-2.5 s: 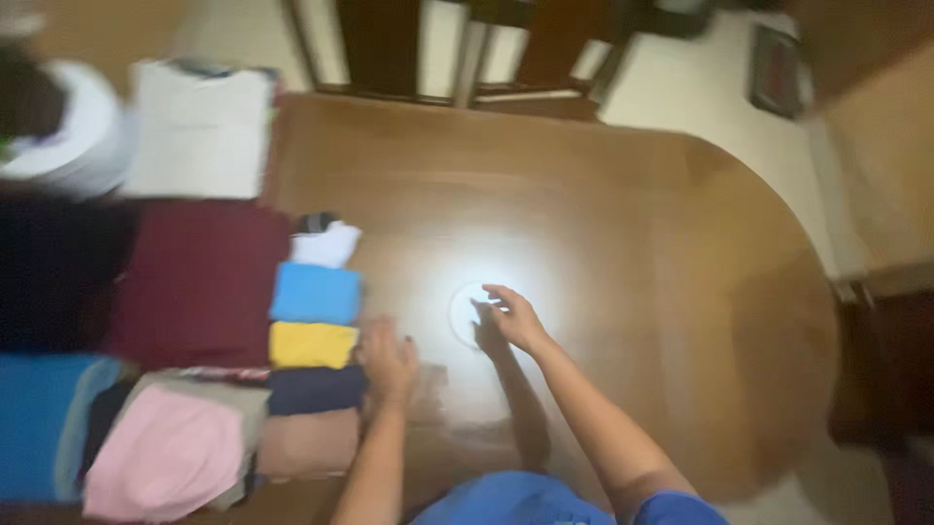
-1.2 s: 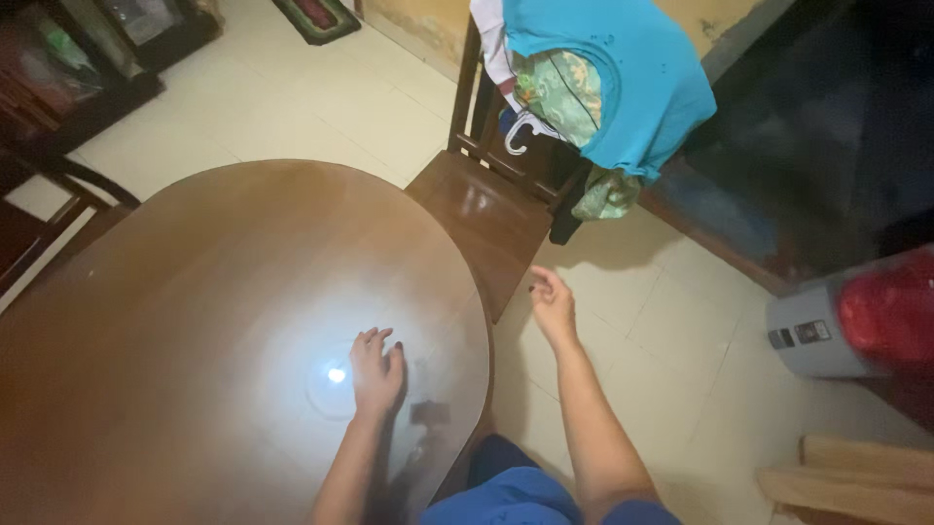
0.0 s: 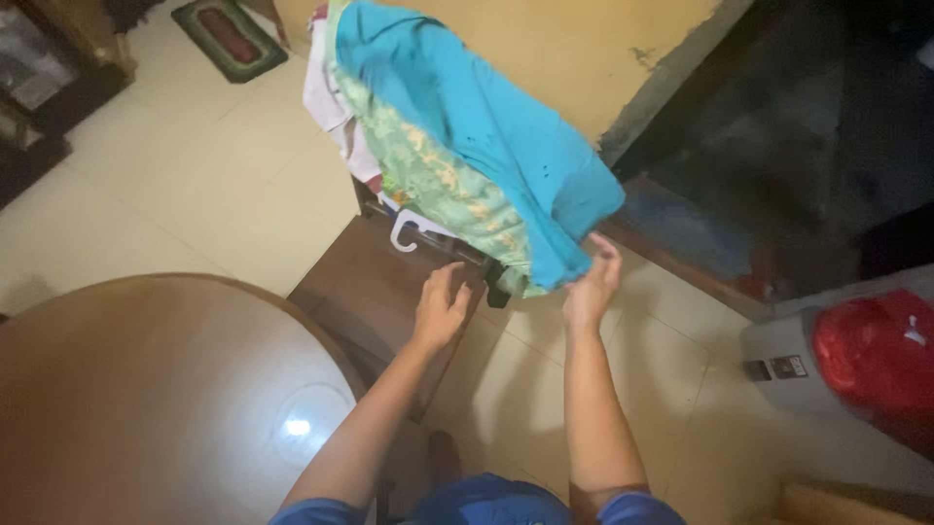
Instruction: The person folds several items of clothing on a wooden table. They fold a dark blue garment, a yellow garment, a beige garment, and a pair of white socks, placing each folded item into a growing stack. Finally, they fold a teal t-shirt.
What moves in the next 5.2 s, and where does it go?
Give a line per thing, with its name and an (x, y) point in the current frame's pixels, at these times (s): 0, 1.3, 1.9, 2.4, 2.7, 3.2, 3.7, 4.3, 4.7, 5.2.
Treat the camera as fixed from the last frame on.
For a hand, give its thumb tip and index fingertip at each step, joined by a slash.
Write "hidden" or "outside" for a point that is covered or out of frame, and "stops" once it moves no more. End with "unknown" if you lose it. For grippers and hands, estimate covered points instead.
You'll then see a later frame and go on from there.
teal t-shirt: (489, 131) (511, 135) (511, 135) (511, 135) (511, 135) (489, 123) (491, 131) (613, 228) (522, 363) (343, 415)
left hand: (466, 287)/(460, 264) (369, 314)/(377, 295) (349, 341)/(327, 314) (344, 344)/(323, 317) (340, 334)/(316, 311) (435, 155)/(409, 145) (454, 208)/(445, 191) (425, 208)/(399, 189) (472, 352)/(472, 302) (334, 432)/(371, 416)
right hand: (605, 249)/(598, 237) (412, 337)/(393, 320) (431, 334)/(427, 330) (433, 292)/(443, 277) (517, 258)/(484, 255) (549, 273)/(555, 259) (520, 207)/(574, 161) (597, 295)/(592, 282) (531, 340)/(518, 336) (326, 325)/(290, 308)

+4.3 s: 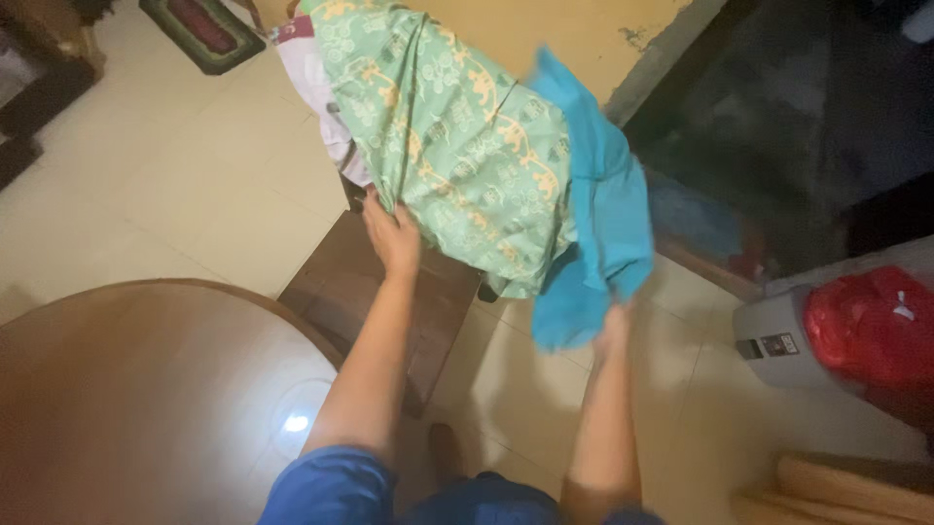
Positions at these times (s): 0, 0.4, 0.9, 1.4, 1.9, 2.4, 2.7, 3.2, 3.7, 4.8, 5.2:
teal t-shirt: (601, 211) (514, 367) (329, 438) (174, 498) (197, 487) outside outside outside outside outside outside
left hand: (402, 204)/(373, 186) (465, 350)/(461, 299) (327, 447)/(365, 425) outside (263, 523)/(263, 501) outside outside outside/(239, 518) outside outside outside
right hand: (590, 281)/(583, 267) (523, 338)/(510, 334) (295, 351)/(255, 334) (164, 423)/(157, 416) outside/(273, 519) (341, 433)/(333, 410) (339, 440)/(330, 413) outside outside outside outside

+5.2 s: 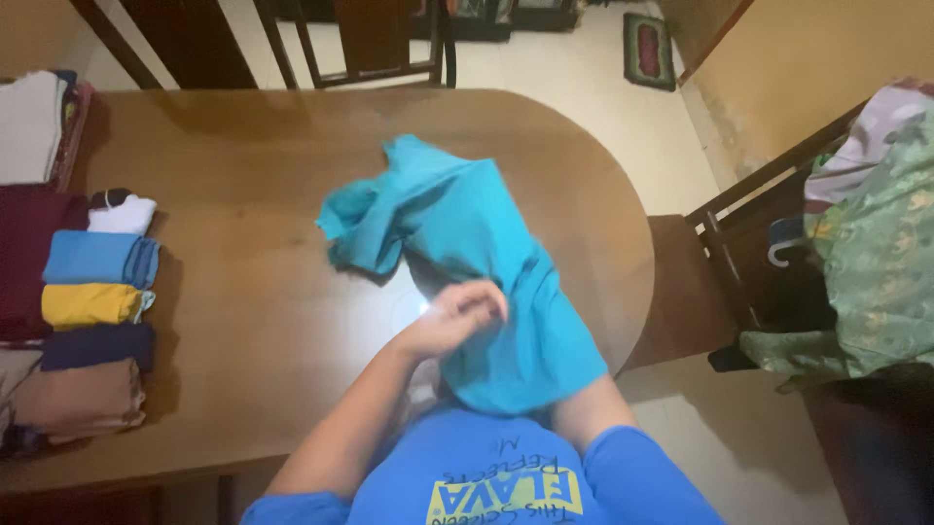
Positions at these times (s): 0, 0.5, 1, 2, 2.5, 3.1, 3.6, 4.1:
teal t-shirt: (474, 262) (470, 276) (500, 247) (437, 301) (443, 304) (416, 303) (449, 270) (443, 276)
left hand: (489, 321)/(497, 318) (516, 365)/(507, 363) (502, 268)/(501, 268) (352, 257)/(319, 233) (387, 309)/(327, 304) (394, 322)/(376, 322) (348, 287)/(354, 269) (409, 281)/(420, 269)
right hand: (409, 224)/(396, 193) (463, 218)/(454, 202) (511, 187)/(489, 179) (502, 250)/(495, 248) (548, 232)/(549, 208) (410, 259)/(406, 262) (563, 174)/(557, 191) (411, 289)/(411, 261)

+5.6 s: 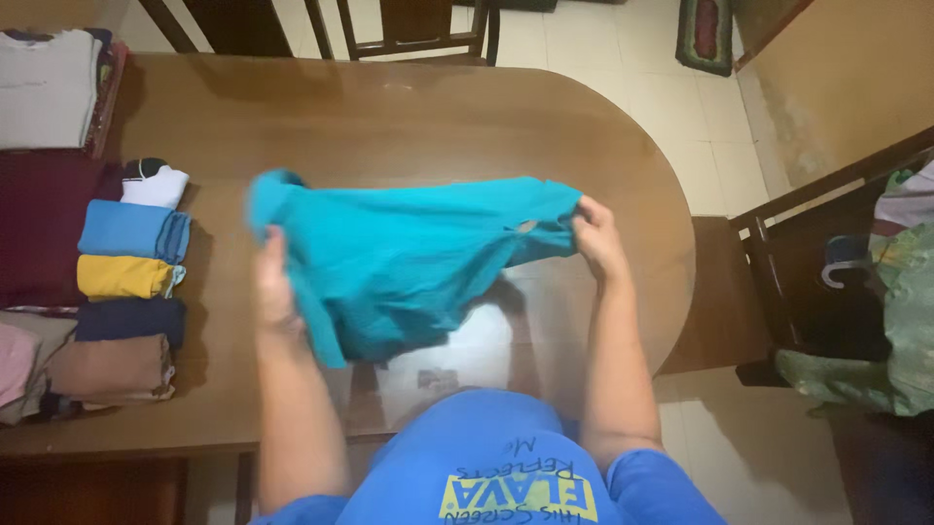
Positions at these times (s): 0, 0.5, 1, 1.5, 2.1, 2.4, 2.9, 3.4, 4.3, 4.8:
teal t-shirt: (409, 255) (445, 278) (461, 279) (459, 281) (528, 281) (525, 276) (536, 282) (492, 299) (502, 157) (481, 222)
left hand: (273, 228)/(295, 215) (394, 251)/(418, 248) (439, 276)/(428, 227) (483, 298)/(490, 262) (347, 272)/(343, 255) (342, 261)/(353, 252) (289, 290)/(288, 256) (294, 312)/(294, 300) (275, 225)/(296, 201) (288, 168)/(296, 147)
right hand: (574, 222)/(560, 199) (547, 240)/(543, 236) (489, 260)/(480, 263) (519, 306)/(501, 283) (787, 240)/(807, 232) (744, 225)/(739, 211) (813, 231)/(793, 213) (641, 308)/(633, 288) (686, 208)/(689, 195) (662, 157)/(650, 147)

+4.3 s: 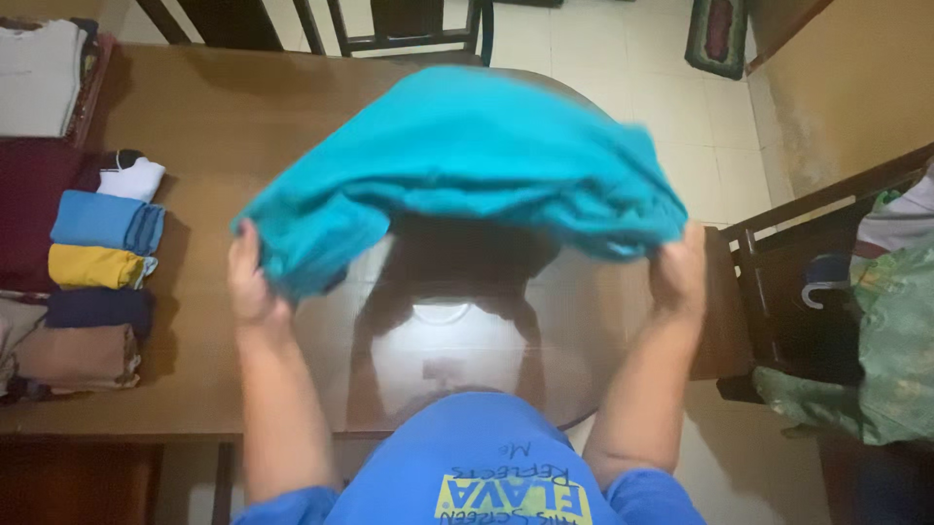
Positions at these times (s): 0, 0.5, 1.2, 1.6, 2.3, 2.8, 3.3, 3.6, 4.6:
teal t-shirt: (464, 160) (443, 226) (444, 267) (445, 267) (454, 259) (487, 245) (481, 239) (478, 243) (468, 263)
left hand: (234, 226)/(259, 202) (247, 170)/(258, 149) (316, 316)/(313, 324) (375, 294)/(372, 283) (534, 182)/(519, 168) (506, 162)/(499, 179) (496, 163)/(494, 147) (382, 178)/(385, 159) (318, 229)/(312, 214)
right hand: (653, 214)/(659, 201) (628, 162)/(618, 152) (595, 303)/(579, 281) (562, 270)/(558, 250) (624, 201)/(626, 198) (700, 210)/(709, 195) (662, 209)/(693, 180) (593, 177)/(608, 152) (442, 150)/(442, 165)

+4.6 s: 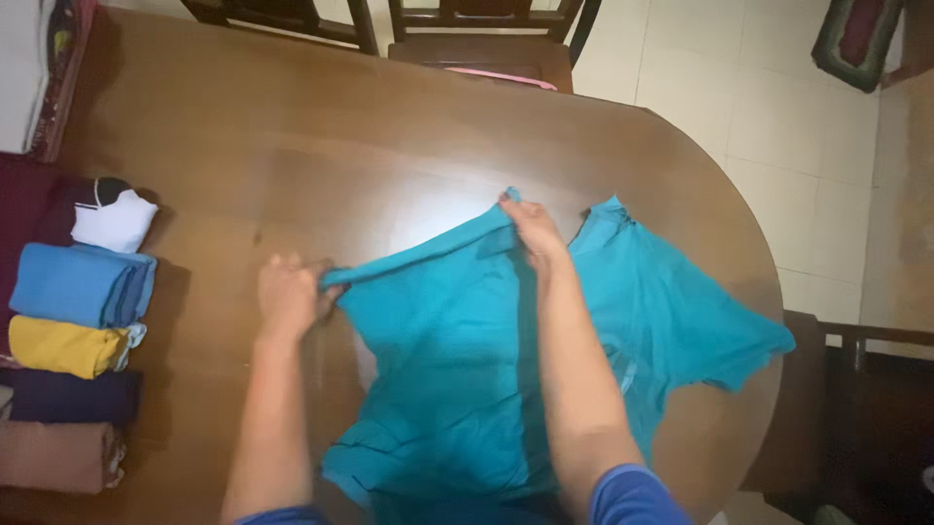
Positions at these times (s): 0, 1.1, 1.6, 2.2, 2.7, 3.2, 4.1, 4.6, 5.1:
teal t-shirt: (511, 357) (489, 344) (492, 339) (545, 388) (629, 416) (547, 371) (432, 311) (447, 327) (446, 316)
left hand: (337, 291)/(333, 271) (401, 232)/(385, 220) (384, 248)/(359, 224) (527, 434)/(523, 407) (488, 428)/(501, 407) (342, 420)/(358, 392) (467, 398)/(470, 362) (496, 414)/(507, 377) (490, 364)/(490, 339)
right hand: (502, 201)/(498, 216) (656, 262)/(657, 242) (655, 274)/(661, 265) (646, 357)/(663, 339) (708, 255)/(706, 226) (533, 140)/(519, 95) (661, 402)/(667, 396) (628, 447)/(649, 428) (690, 378)/(694, 371)

